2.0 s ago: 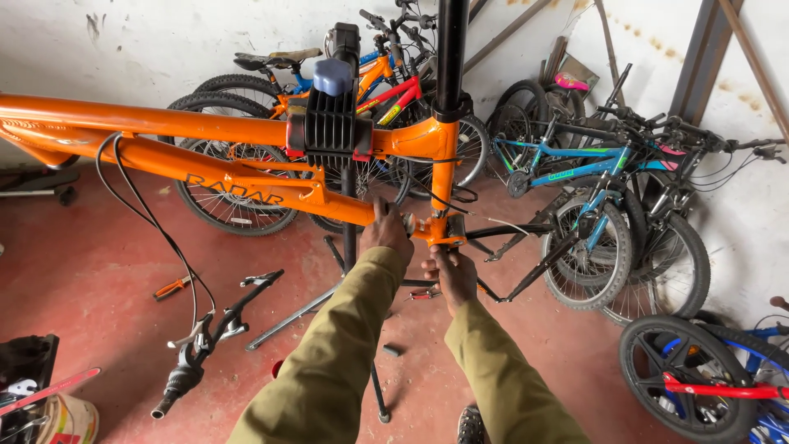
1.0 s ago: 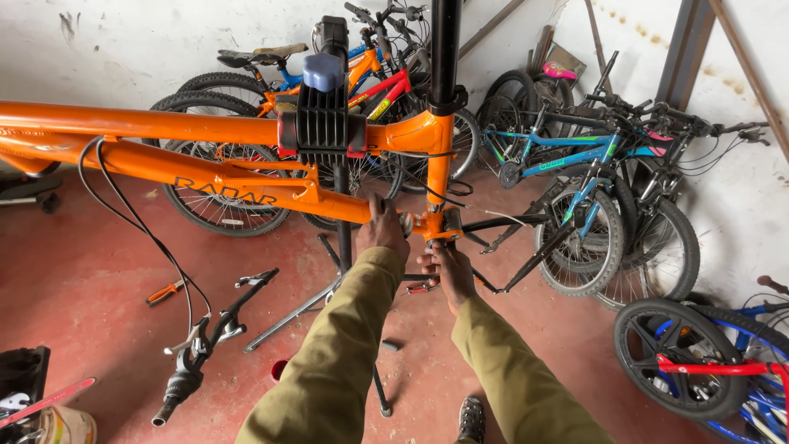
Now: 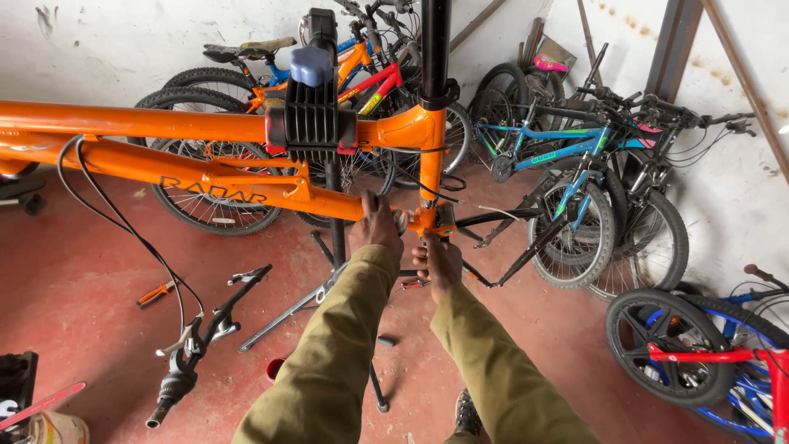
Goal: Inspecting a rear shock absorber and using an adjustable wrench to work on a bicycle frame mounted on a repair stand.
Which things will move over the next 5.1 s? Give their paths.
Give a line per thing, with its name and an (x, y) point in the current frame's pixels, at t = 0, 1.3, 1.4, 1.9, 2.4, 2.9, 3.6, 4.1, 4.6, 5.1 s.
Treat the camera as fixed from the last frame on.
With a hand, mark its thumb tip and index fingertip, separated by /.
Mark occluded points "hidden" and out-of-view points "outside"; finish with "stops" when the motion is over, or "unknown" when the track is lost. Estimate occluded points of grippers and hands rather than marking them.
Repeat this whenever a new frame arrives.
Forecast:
black-handled adjustable wrench: (401, 223) (399, 223) (400, 223) (401, 225) (402, 225) (400, 227) (402, 228) (400, 229) (381, 253) (430, 338)
bottom bracket spindle with black cup: hidden (426, 243) (427, 243) (430, 244) (427, 245) (427, 250) (426, 257) (429, 273) (453, 268) (432, 277)
left hand: (384, 237)/(383, 207) (381, 236)/(382, 203) (381, 235)/(383, 204) (382, 237)/(382, 205) (382, 238)/(383, 206) (382, 240)/(383, 205) (382, 239)/(384, 206) (382, 241)/(384, 206) (389, 255)/(396, 226) (415, 278)/(419, 298)
right hand: (420, 235)/(423, 244) (430, 229)/(425, 239) (430, 229)/(425, 237) (430, 238)/(430, 240) (431, 239)/(428, 242) (432, 244)/(433, 245) (430, 249)/(424, 252) (433, 275)/(428, 275) (453, 280)/(442, 263) (432, 279)/(423, 268)

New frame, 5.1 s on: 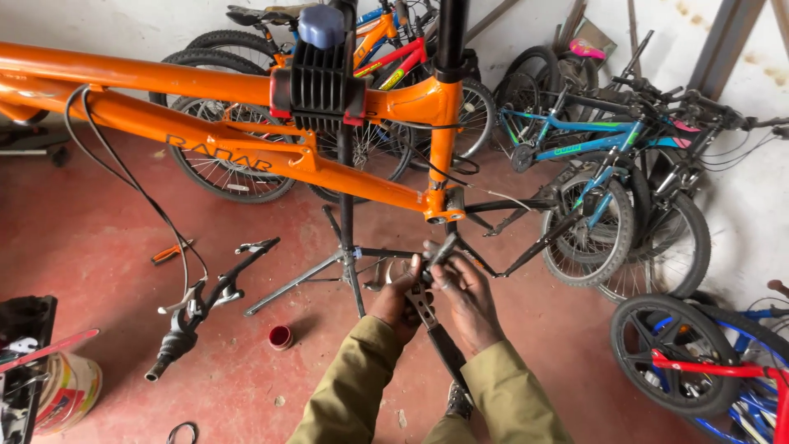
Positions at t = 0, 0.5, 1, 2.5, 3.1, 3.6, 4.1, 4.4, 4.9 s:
black-handled adjustable wrench: (429, 321) (409, 344) (401, 336) (401, 316) (397, 316) (395, 316) (394, 316) (393, 319) (392, 322)
bottom bracket spindle with black cup: (436, 260) (420, 273) (408, 268) (395, 252) (394, 252) (395, 255) stops
left hand: (419, 259)/(422, 280) (405, 275)/(411, 290) (397, 280)/(403, 276) (389, 265)/(394, 269) (386, 266)/(392, 270) (386, 267)/(392, 273) (388, 267)/(394, 276) (386, 268)/(391, 275) (385, 272)/(389, 280)
right hand: (435, 262)/(427, 250) (416, 283)/(405, 269) (448, 253)/(440, 221) (426, 256)/(439, 218) (431, 232)/(433, 225) (441, 238)/(437, 228) (433, 241)/(433, 214) (430, 245)/(434, 218) (424, 245)/(429, 220)

